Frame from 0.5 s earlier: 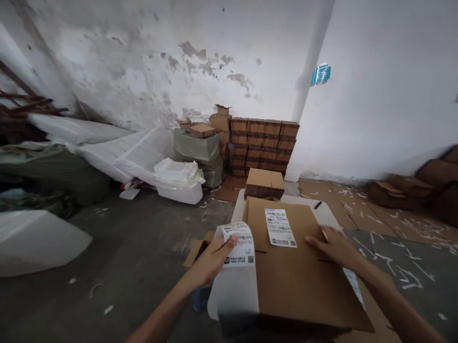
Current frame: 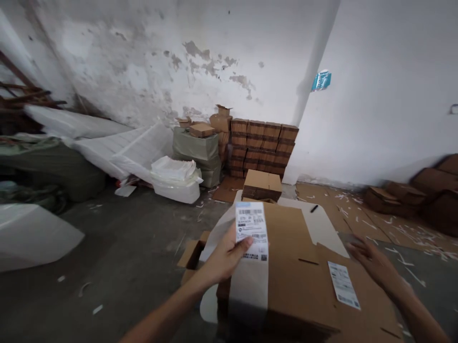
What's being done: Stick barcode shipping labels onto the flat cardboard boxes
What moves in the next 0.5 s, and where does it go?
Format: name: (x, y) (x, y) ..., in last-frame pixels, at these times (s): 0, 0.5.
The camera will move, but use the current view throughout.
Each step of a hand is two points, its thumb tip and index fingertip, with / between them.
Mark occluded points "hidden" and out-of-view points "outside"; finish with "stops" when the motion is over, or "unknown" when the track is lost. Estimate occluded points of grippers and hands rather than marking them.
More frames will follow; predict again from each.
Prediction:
strip of shipping labels: (251, 236) (246, 253)
left hand: (256, 236)/(260, 225) (227, 224)/(235, 221)
right hand: (349, 249)/(349, 244) (270, 239)/(265, 246)

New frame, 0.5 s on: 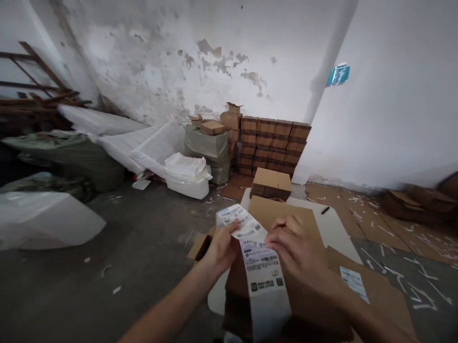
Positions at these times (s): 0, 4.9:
strip of shipping labels: (254, 250) (237, 233)
left hand: (236, 220)/(243, 217) (217, 219)/(222, 211)
right hand: (280, 238)/(274, 244) (302, 211)/(298, 216)

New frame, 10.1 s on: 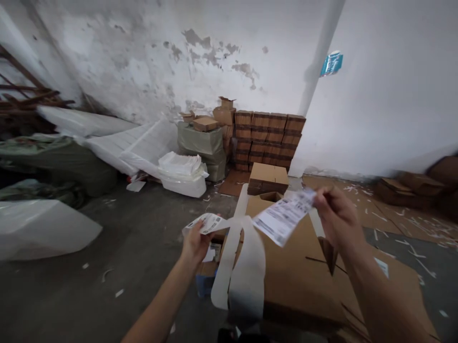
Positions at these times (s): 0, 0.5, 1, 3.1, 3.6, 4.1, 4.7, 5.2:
strip of shipping labels: (230, 233) (247, 236) (270, 240) (236, 238) (247, 244) (266, 241) (231, 238) (247, 247)
flat cardboard box: (293, 262) (307, 265) (377, 290) hidden hidden hidden hidden hidden
flat cardboard box: hidden hidden hidden (289, 261) (327, 271) (372, 283) stops
flat cardboard box: hidden hidden hidden hidden hidden (289, 260) (289, 260) (300, 267)
barcode shipping label: (285, 215) (291, 232) hidden hidden hidden hidden hidden hidden
barcode shipping label: hidden hidden hidden (280, 213) (323, 240) (365, 268) stops
barcode shipping label: hidden hidden hidden hidden hidden hidden (271, 218) (286, 236)
right hand: (295, 203)/(293, 206) (327, 241)/(326, 243) (326, 241)/(323, 222) (293, 203)/(293, 205) unknown

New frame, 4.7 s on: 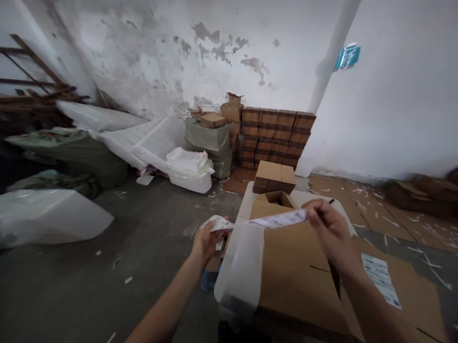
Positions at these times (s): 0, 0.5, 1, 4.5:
strip of shipping labels: (236, 236) (253, 247) (277, 245) (265, 251)
flat cardboard box: (293, 267) (306, 270) (388, 307) hidden
barcode shipping label: (279, 220) (293, 237) (381, 285) hidden
left hand: (220, 221)/(225, 218) (258, 241)/(260, 235) (280, 248)/(287, 227) (272, 247)/(271, 230)
right hand: (297, 210)/(296, 214) (320, 246)/(319, 248) (355, 250)/(352, 237) (380, 245)/(376, 251)

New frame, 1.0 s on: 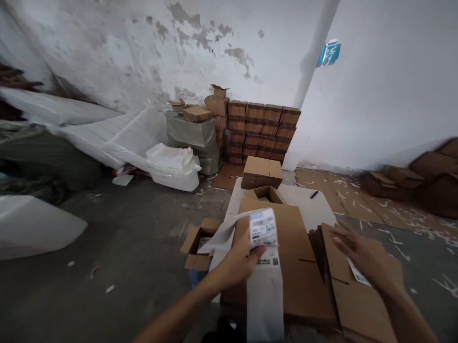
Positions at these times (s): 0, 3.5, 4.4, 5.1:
strip of shipping labels: (263, 244) (252, 251) hidden (257, 249)
barcode shipping label: hidden hidden (279, 233) (342, 248)
left hand: (266, 247)/(273, 225) (259, 246)/(258, 229) unknown
right hand: (337, 241)/(334, 228) (357, 235)/(354, 240) (275, 227)/(281, 216) (309, 250)/(306, 230)

